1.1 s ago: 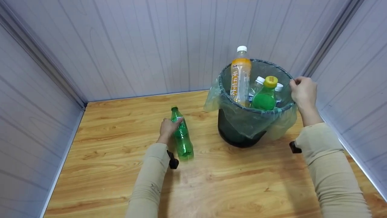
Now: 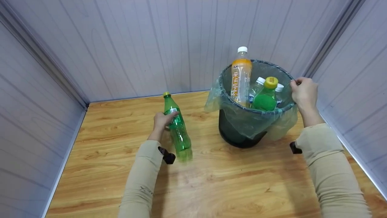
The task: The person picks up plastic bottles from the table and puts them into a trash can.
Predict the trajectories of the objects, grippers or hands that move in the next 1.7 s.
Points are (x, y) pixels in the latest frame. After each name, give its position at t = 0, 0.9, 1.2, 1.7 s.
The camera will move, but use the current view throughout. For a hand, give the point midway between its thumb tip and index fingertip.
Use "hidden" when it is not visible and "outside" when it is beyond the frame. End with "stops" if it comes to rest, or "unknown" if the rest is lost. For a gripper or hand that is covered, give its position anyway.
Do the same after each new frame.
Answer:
green plastic bottle with yellow cap: (178, 124) (175, 91) (177, 80) (197, 54)
left hand: (171, 113) (167, 82) (171, 71) (189, 47)

